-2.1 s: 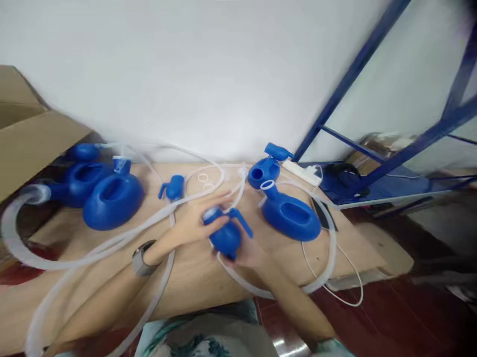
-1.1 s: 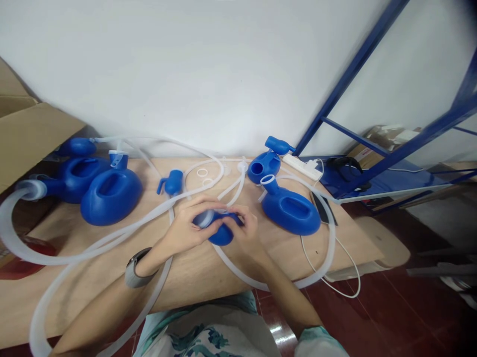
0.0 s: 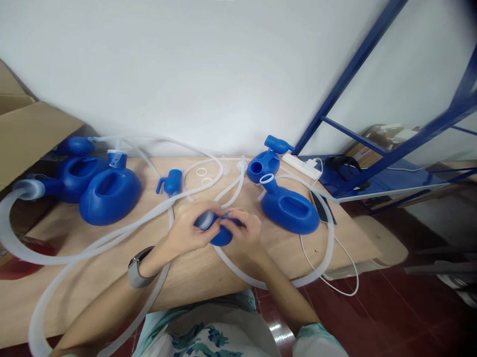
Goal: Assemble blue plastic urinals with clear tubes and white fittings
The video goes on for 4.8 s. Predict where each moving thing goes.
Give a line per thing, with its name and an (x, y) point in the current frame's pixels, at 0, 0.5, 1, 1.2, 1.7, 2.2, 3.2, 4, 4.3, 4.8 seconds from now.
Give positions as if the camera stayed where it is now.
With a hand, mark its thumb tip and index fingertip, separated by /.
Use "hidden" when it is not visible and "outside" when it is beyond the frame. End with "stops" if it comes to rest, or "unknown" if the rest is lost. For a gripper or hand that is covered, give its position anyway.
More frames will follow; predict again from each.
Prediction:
small blue urinal receiver cup with hook handle: (217, 228) (217, 227) (235, 212) (236, 209) (247, 223) stops
small blue urinal receiver cup with hook handle: (172, 181) (172, 181) (173, 180) (174, 178) (162, 176) (157, 172) (162, 182) stops
clear tube with white cap fitting: (312, 278) (312, 278) (312, 278) (312, 278) (312, 278) (312, 278) (312, 278) (316, 275) (315, 285) (310, 289)
left hand: (218, 218)/(224, 213) (219, 219)/(225, 209) (178, 184)/(168, 177) (181, 185)/(169, 175) (168, 184)/(157, 173) (163, 178)/(159, 169) (255, 190)/(263, 182) (274, 176)/(279, 173) (252, 167)/(256, 165) (260, 180)/(265, 175)
right hand: (220, 221)/(222, 219) (222, 218)/(221, 218) (232, 209)/(231, 207) (231, 208)/(230, 199) (238, 198)/(233, 203) (284, 194)/(288, 185) (277, 205)/(279, 197) (280, 206)/(282, 199) stops

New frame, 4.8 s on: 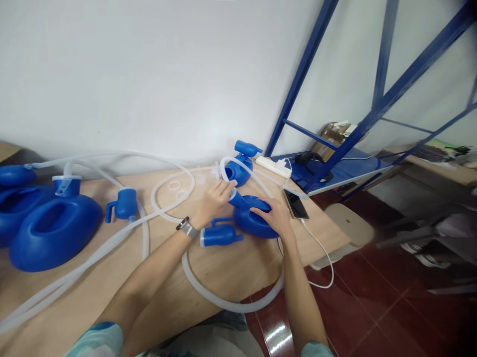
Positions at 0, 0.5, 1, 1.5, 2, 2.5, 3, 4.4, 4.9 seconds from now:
large blue urinal bottle: (255, 217) (255, 217) (253, 218) (252, 220) (256, 224) (255, 227) (253, 227) stops
clear tube with white cap fitting: (268, 298) (269, 291) (268, 287) (267, 283) (270, 286) (268, 289) (271, 292) (272, 311) (270, 314)
left hand: (228, 187)/(233, 182) (238, 199)/(234, 188) (236, 205)/(235, 191) (237, 202)/(239, 195) (237, 216)/(239, 204) (238, 215)/(244, 205) (234, 204)/(238, 188) (234, 199)/(234, 191) (231, 210)/(228, 189)
right hand: (251, 207)/(255, 200) (250, 205)/(254, 198) (248, 208)/(251, 201) (247, 210)/(252, 202) (248, 217)/(252, 206) (246, 222)/(252, 211) (244, 218)/(250, 209) (236, 206)/(235, 202) (236, 207)/(237, 202)

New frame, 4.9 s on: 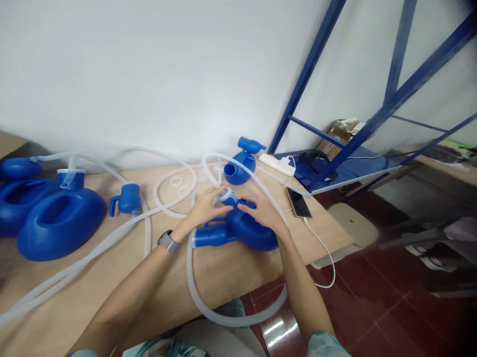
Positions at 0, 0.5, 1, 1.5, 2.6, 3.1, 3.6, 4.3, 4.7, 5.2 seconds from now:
small blue urinal receiver cup with hook handle: (212, 235) (212, 235) (212, 235) (210, 220) (205, 162) (202, 173) (192, 184) (205, 179) (204, 180) (202, 181)
large blue urinal bottle: (253, 227) (253, 227) (259, 216) (253, 217) stops
clear tube with white cap fitting: (270, 311) (271, 309) (267, 305) (255, 300) (206, 260) (205, 265) (190, 274) (199, 282) stops
left hand: (233, 207)/(230, 186) (237, 201)/(235, 184) (203, 216)/(197, 209) (164, 213)/(160, 190) (161, 193)/(171, 182) (157, 192)/(161, 194) (158, 192)/(150, 211) (182, 197)/(188, 205) (175, 195)/(176, 185) (180, 203)/(192, 204)
right hand: (238, 204)/(239, 199) (239, 209)/(235, 198) (252, 194)/(259, 185) (210, 233)/(207, 211) (205, 165)/(208, 143) (201, 188)/(214, 152) (194, 204)/(210, 170) (205, 190)/(217, 159) unknown

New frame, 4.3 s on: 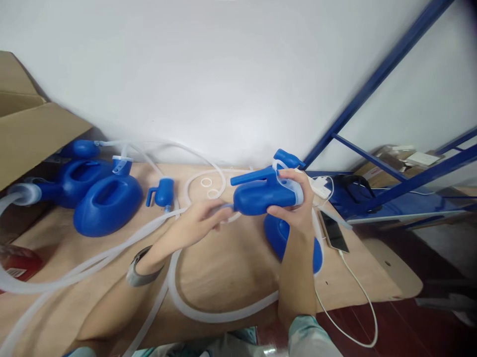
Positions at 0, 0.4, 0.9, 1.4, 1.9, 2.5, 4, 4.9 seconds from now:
small blue urinal receiver cup with hook handle: (264, 195) (262, 196) (261, 198) (269, 193) (277, 196) (273, 206) (261, 196) (289, 183)
clear tube with white cap fitting: (250, 310) (250, 310) (251, 311) (252, 309) (256, 308) (255, 301) (255, 312) (262, 315)
left hand: (233, 209)/(233, 216) (224, 204)/(227, 194) (231, 215)/(236, 216) (227, 208)/(223, 220) (234, 211)/(229, 219) (235, 222)/(226, 225) (232, 211)/(225, 218) (229, 194)/(230, 177)

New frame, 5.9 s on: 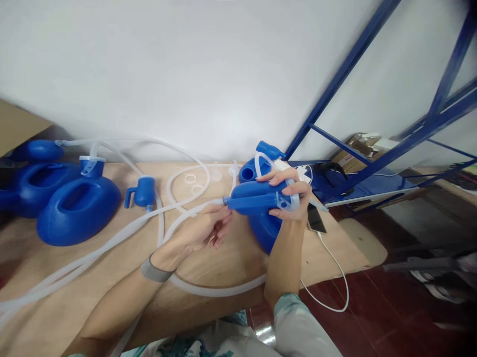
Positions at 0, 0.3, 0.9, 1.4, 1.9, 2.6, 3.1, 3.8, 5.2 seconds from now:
small blue urinal receiver cup with hook handle: (259, 198) (264, 211) (242, 190) (240, 195) (246, 189) (242, 189) (256, 188) (285, 249) (262, 190)
large blue urinal bottle: (268, 229) (268, 229) (268, 229) (268, 229) (268, 229) (268, 229) (268, 229) (268, 229) (229, 221)
clear tube with white cap fitting: (238, 290) (239, 288) (236, 283) (238, 262) (238, 260) (239, 259) (240, 279) (245, 317) (256, 50)
left hand: (237, 209)/(221, 221) (238, 224)/(228, 224) (206, 190)/(206, 202) (219, 195)/(197, 215) (216, 186)/(216, 204) (213, 186)/(205, 201) (201, 185)/(201, 193) (266, 261)/(246, 263) (169, 278)/(187, 226)
right hand: (265, 213)/(277, 193) (278, 225)/(278, 200) (260, 208)/(259, 162) (250, 208)/(252, 197) (254, 203)/(261, 192) (249, 203)/(253, 192) (270, 196)/(272, 170) (315, 245)/(310, 210) (260, 219)/(250, 216)

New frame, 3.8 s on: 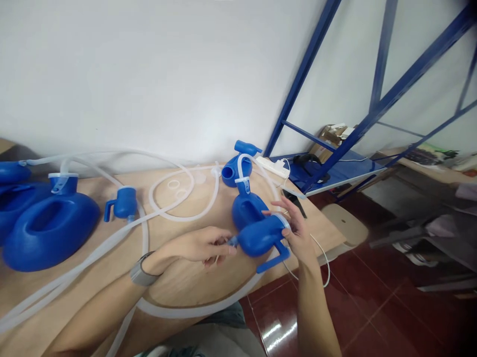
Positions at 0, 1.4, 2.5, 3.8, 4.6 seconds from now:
small blue urinal receiver cup with hook handle: (261, 237) (221, 186) (144, 151) (121, 152) (152, 152)
large blue urinal bottle: (250, 212) (203, 212) (149, 179) (141, 174) (162, 172)
clear tube with white cap fitting: (224, 304) (206, 62) (239, 181) (239, 182) (243, 191)
left hand: (241, 249)/(226, 255) (143, 277)/(163, 227) (148, 172)/(141, 175) (150, 186)/(134, 172) (163, 182)/(154, 167)
right hand: (284, 227)/(280, 198) (232, 211)/(225, 210) (189, 196)/(183, 189) (207, 208)/(212, 212) (226, 171)/(226, 162)

